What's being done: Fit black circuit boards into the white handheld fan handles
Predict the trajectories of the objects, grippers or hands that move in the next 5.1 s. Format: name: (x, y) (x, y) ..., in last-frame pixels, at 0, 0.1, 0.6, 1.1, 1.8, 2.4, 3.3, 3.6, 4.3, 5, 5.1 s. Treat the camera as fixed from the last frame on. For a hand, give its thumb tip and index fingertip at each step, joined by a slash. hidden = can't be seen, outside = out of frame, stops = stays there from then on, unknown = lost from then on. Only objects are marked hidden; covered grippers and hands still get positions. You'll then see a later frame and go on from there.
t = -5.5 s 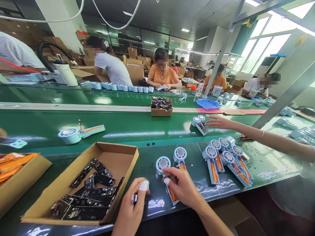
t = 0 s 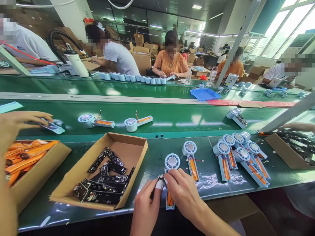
black circuit board: (158, 181) (159, 181) (160, 179) (162, 174) (157, 182) (158, 177) (159, 182) (158, 181) (154, 183) stops
white handheld fan body: (171, 180) (171, 179) (170, 178) (172, 173) (168, 178) (166, 181) stops
left hand: (159, 183)/(164, 185) (159, 184)/(163, 184) (155, 183)/(164, 184) (155, 181)/(164, 177) (155, 185)/(156, 181) (159, 183)/(163, 183) (155, 189)/(162, 179) (155, 186)/(161, 178) (149, 188)/(159, 173) (149, 187)/(152, 173) (150, 187)/(153, 174)
right hand: (168, 177)/(165, 183) (167, 177)/(165, 184) (169, 172)/(162, 174) (172, 175)/(165, 168) (172, 175)/(163, 174) (166, 181)/(158, 182) (167, 176)/(162, 183) (165, 176)/(157, 180) (177, 184)/(163, 183) (162, 177)/(157, 177) (163, 177)/(157, 177)

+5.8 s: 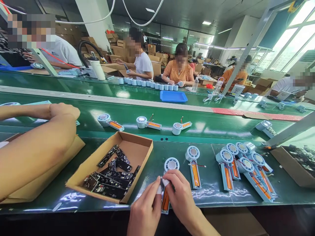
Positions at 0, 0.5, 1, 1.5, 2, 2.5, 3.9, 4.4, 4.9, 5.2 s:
black circuit board: (161, 183) (160, 185) (187, 199) (180, 180) (175, 183) (170, 197) (165, 176) (168, 175) (163, 173) (163, 173)
white handheld fan body: (168, 184) (170, 184) (174, 184) (165, 182) (162, 180) hidden (165, 170) (166, 166) (163, 165) (163, 165)
black circuit board: hidden hidden hidden hidden hidden hidden hidden hidden (137, 168) (169, 176)
left hand: (157, 190)/(163, 180) (157, 188)/(164, 181) (160, 184)/(163, 178) (165, 182)/(165, 173) (162, 179)/(162, 174) unknown
right hand: (168, 180)/(161, 181) (166, 179)/(158, 181) (171, 181)/(170, 178) (176, 181)/(176, 172) (180, 186)/(176, 190) (166, 188)/(176, 212) (168, 188)/(165, 167) (171, 190)/(170, 166) (209, 176)/(202, 169) (194, 169)/(189, 165)

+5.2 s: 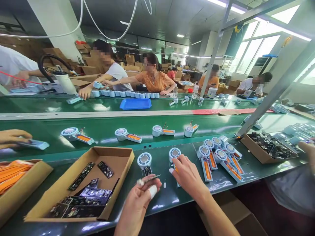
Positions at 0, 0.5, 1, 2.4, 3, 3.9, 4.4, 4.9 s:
black circuit board: (150, 180) (160, 189) (159, 187) (149, 189) (143, 193) (157, 184) (158, 186) (160, 186)
white handheld fan body: (176, 164) (172, 182) (169, 182) (165, 185) (167, 185) (165, 187) (164, 187) (166, 185)
left hand: (157, 185)/(154, 178) (163, 191)/(166, 194) (168, 184)/(168, 184) (161, 183)/(163, 185) (154, 186)/(154, 185) (156, 187)/(161, 189) (157, 191)/(163, 191) (161, 186)/(163, 197)
right hand: (177, 168)/(172, 165) (171, 181)/(168, 180) (175, 185)/(167, 177) (166, 186)/(159, 185) (168, 183)/(160, 185) (168, 185)/(162, 186) (167, 181)/(161, 185) (167, 180)/(160, 183)

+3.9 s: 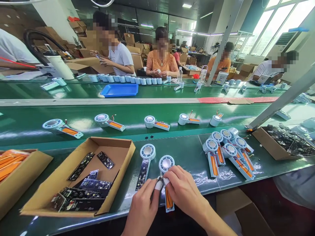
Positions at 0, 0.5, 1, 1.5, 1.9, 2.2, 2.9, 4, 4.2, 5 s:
black circuit board: (159, 180) (160, 181) (162, 182) (162, 183) (161, 181) (159, 179) (158, 183) (153, 186) (153, 185) (153, 190)
left hand: (158, 184)/(163, 184) (159, 187)/(165, 186) (163, 182)/(165, 193) (159, 186)/(165, 186) (160, 186)/(166, 188) (160, 184)/(164, 179) (156, 194)/(168, 180) (155, 189)/(157, 185) (158, 186)/(159, 194) (154, 191)/(156, 185)
right hand: (171, 180)/(164, 181) (170, 177)/(164, 181) (170, 176)/(162, 178) (182, 183)/(180, 172) (176, 178)/(173, 176) (178, 172)/(173, 168) (172, 179)/(168, 180) (163, 185)/(156, 189) (164, 188)/(157, 190) (167, 180)/(161, 184)

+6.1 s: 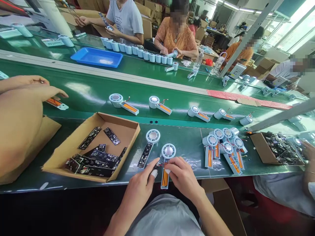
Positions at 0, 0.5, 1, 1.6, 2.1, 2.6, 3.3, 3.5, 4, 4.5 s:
black circuit board: (157, 167) (157, 168) (154, 168) (152, 169) (152, 172) (154, 172) (172, 168) (181, 179) (183, 164) (175, 177)
left hand: (152, 172)/(159, 160) (152, 173)/(160, 162) (152, 172)/(155, 163) (152, 172)/(154, 165) (153, 173)/(158, 166) (154, 173)/(160, 166) (154, 170)/(162, 168) (171, 174)/(170, 167) (166, 163)/(163, 157) (164, 165)/(167, 159)
right hand: (170, 169)/(164, 171) (167, 163)/(162, 167) (167, 163)/(162, 165) (168, 164)/(163, 166) (166, 165)/(161, 167) (165, 165)/(158, 167) (168, 166)/(166, 166) (171, 168)/(171, 169) (178, 165)/(178, 156) (168, 180)/(177, 191)

